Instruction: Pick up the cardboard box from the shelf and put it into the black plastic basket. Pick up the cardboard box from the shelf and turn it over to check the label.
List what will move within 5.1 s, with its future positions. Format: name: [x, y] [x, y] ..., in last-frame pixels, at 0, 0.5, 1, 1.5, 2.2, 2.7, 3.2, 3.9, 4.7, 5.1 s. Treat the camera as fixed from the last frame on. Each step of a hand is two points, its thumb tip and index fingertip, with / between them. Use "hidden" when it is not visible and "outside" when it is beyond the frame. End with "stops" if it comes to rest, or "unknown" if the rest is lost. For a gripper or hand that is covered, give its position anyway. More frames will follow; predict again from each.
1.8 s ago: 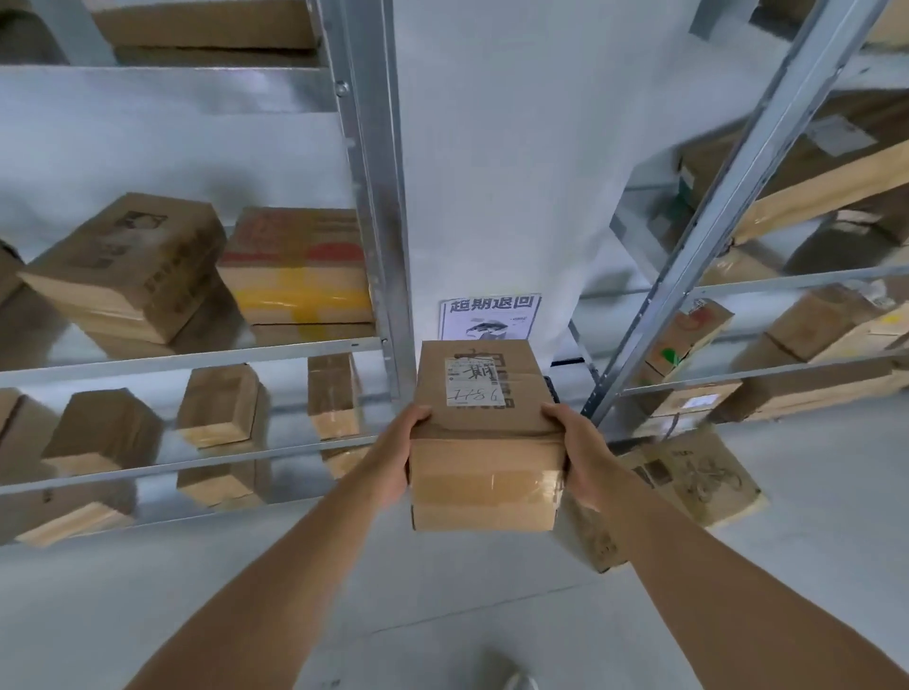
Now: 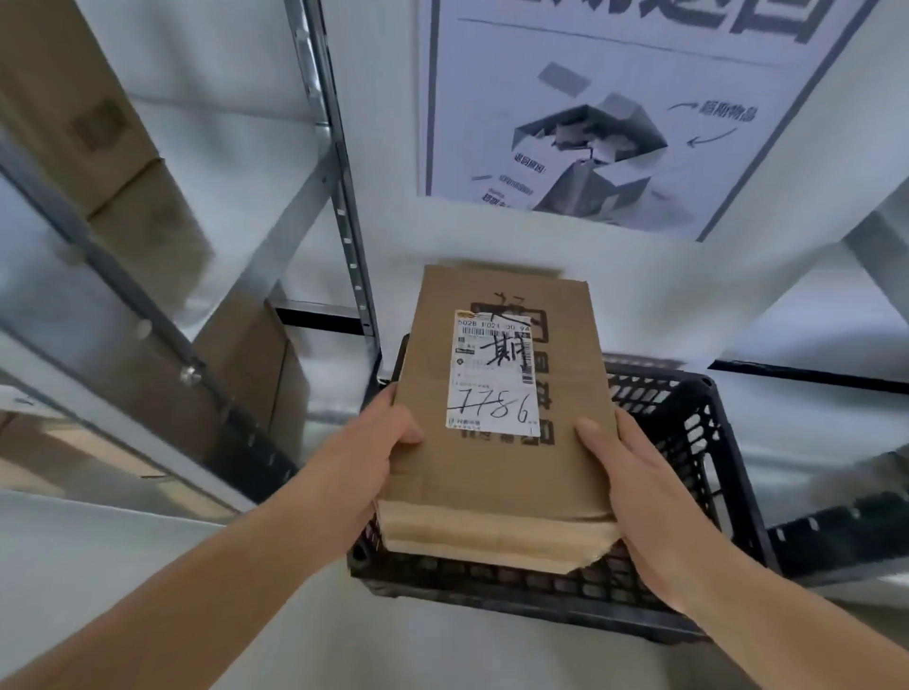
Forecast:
brown cardboard box with handwritten label: [500, 413] [495, 443] [472, 456] [471, 465] [473, 474] [475, 465] [503, 420] [503, 420] hidden hidden
right hand: [582, 420]/[567, 396] [574, 444]/[558, 424] [538, 465]/[529, 440] [526, 483]/[517, 464] [517, 490]/[519, 475] [487, 471]/[498, 425] [535, 350]/[559, 287] unknown

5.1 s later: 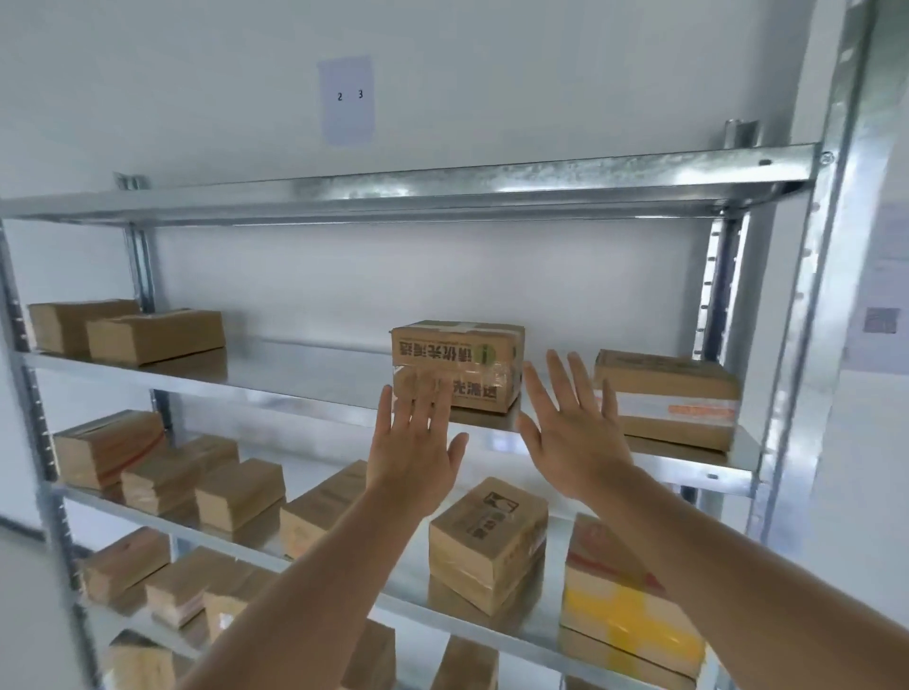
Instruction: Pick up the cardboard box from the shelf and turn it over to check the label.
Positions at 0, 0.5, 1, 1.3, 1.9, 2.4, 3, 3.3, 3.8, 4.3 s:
cardboard box with green corn print: [459, 364] [459, 364] [456, 365] [459, 362] [470, 345] [471, 346] [470, 346] [473, 338] [461, 349] [458, 347]
left hand: [463, 427]/[440, 371] [425, 353]/[418, 315] [410, 321]/[415, 350] [411, 326]/[423, 339] [408, 366]/[422, 345] [410, 374]/[423, 344] [416, 373]/[422, 347] [419, 364]/[415, 347] [422, 369]/[431, 343] [418, 364]/[430, 342]
right hand: [520, 408]/[528, 358] [470, 361]/[483, 326] [508, 330]/[536, 329] [513, 345]/[500, 357] [526, 372]/[508, 369] [524, 372]/[509, 369] [522, 364]/[518, 360] [501, 356]/[514, 364] [479, 364]/[481, 356] [476, 371]/[479, 359]

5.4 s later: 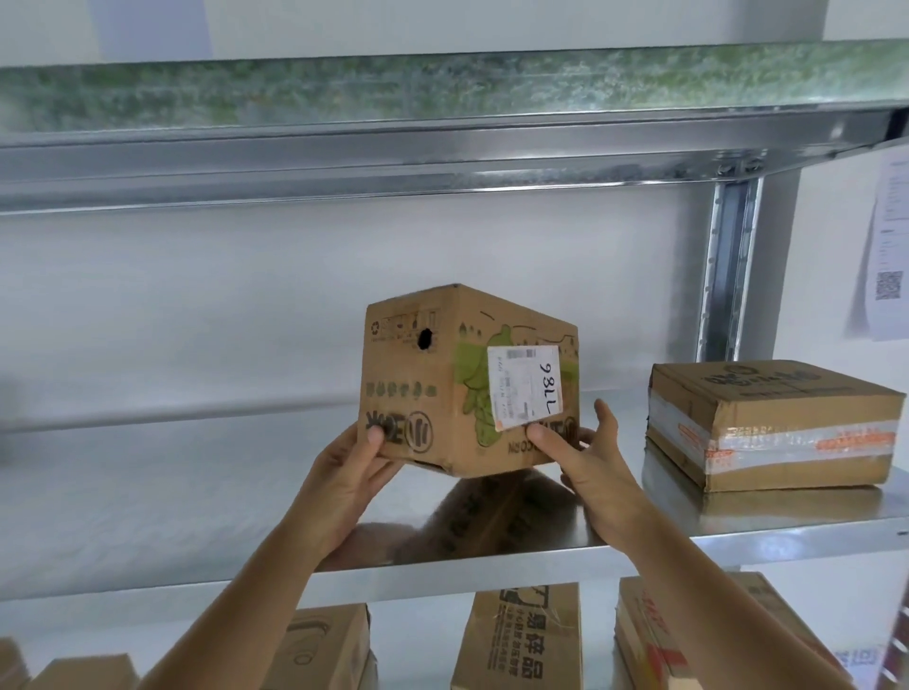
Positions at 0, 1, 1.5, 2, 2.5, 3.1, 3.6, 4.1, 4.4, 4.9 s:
cardboard box with green corn print: [469, 381] [476, 404] [470, 401] [445, 390] [467, 389] [480, 390] [478, 378] [479, 364] [481, 371] [487, 429]
left hand: [393, 431]/[404, 417] [368, 425]/[394, 415] [361, 412]/[393, 403] [313, 369]/[365, 372] [338, 298]/[373, 317] [444, 478]/[422, 420] [430, 460]/[426, 425] [433, 436]/[430, 411] [435, 463]/[423, 412] [429, 459]/[414, 439]
right hand: [528, 430]/[578, 387] [532, 438]/[563, 422] [532, 436]/[554, 420] [508, 435]/[549, 375] [534, 425]/[527, 413] [510, 460]/[523, 418] [517, 451]/[532, 412] [532, 432]/[536, 398] [530, 429]/[534, 396] [516, 455]/[542, 417]

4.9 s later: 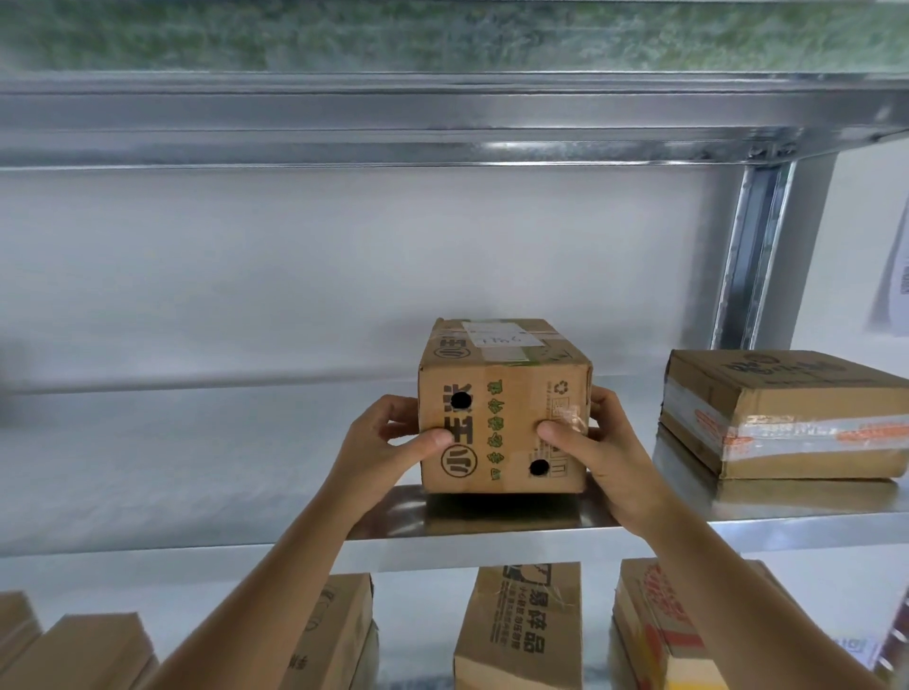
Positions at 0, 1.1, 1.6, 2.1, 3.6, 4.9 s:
small cardboard box with white and orange tape: [784, 414] [784, 414] [784, 414] [784, 414] [740, 391] [755, 369]
left hand: [444, 434]/[429, 414] [413, 379]/[392, 331] [717, 358]/[656, 282] [802, 415]/[762, 355] [699, 464]/[689, 442] [759, 415]/[721, 379]
right hand: [535, 433]/[560, 398] [602, 378]/[611, 341] [821, 362]/[801, 282] [898, 379]/[850, 349] [817, 408]/[832, 405] [844, 411]/[799, 395]

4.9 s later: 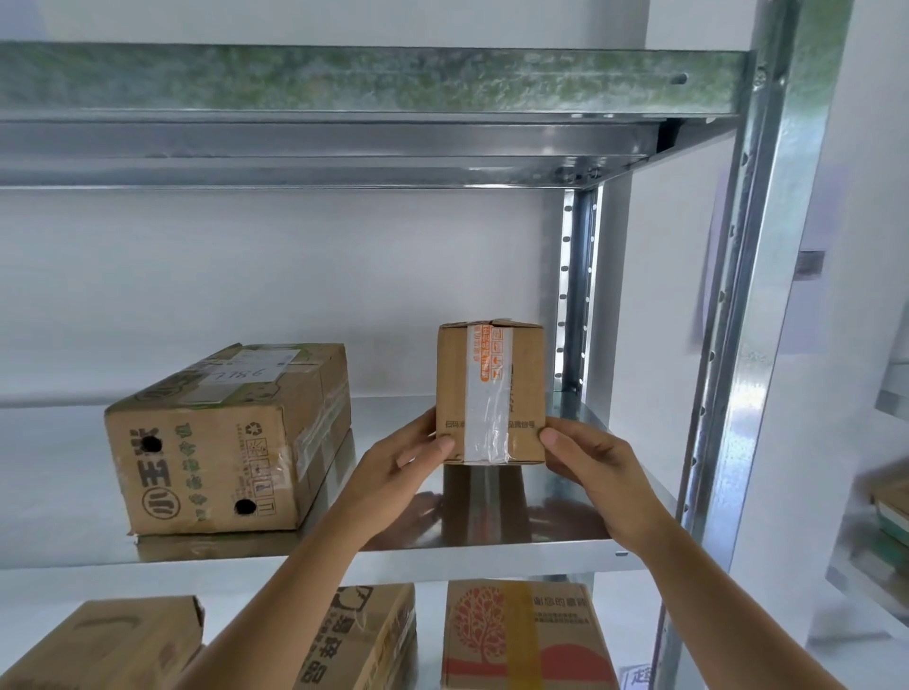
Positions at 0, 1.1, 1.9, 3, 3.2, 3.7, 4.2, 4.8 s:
small cardboard box with white and orange tape: [490, 393] [493, 397] [500, 401] [477, 397] [469, 403] [465, 390] [490, 382] [492, 384]
left hand: [453, 441]/[453, 403] [415, 417]/[426, 408] [413, 417]/[427, 408] [365, 420]/[384, 396] [353, 415]/[375, 390] [372, 387]/[406, 391] [446, 457]/[434, 399] [443, 456]/[434, 399]
right hand: [549, 436]/[531, 419] [509, 457]/[553, 386] [554, 429]/[579, 400] [566, 429]/[587, 375] [551, 434]/[590, 370] [552, 428]/[553, 425] [543, 435]/[541, 424] [540, 439]/[542, 423]

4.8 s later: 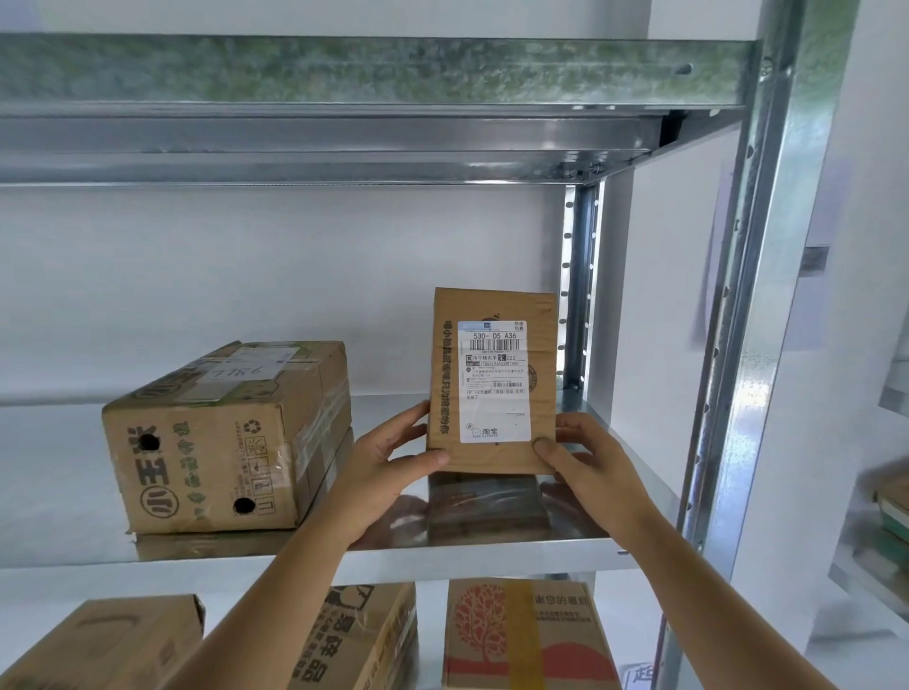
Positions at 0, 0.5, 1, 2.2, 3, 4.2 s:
small cardboard box with white and orange tape: [493, 381] [493, 377] [506, 406] [514, 434] stops
cardboard box with red tree print and yellow tape: [527, 636] [527, 636] [527, 636] [527, 636] [527, 636] [528, 659]
left hand: [443, 454]/[435, 397] [452, 461]/[439, 396] [459, 471]/[446, 400] [479, 492]/[457, 430] [483, 572]/[458, 516] [459, 658]/[466, 666]
right hand: [541, 437]/[543, 420] [543, 430]/[546, 417] [530, 446]/[563, 407] [524, 442]/[554, 407] [545, 522]/[602, 463] [566, 651]/[596, 641]

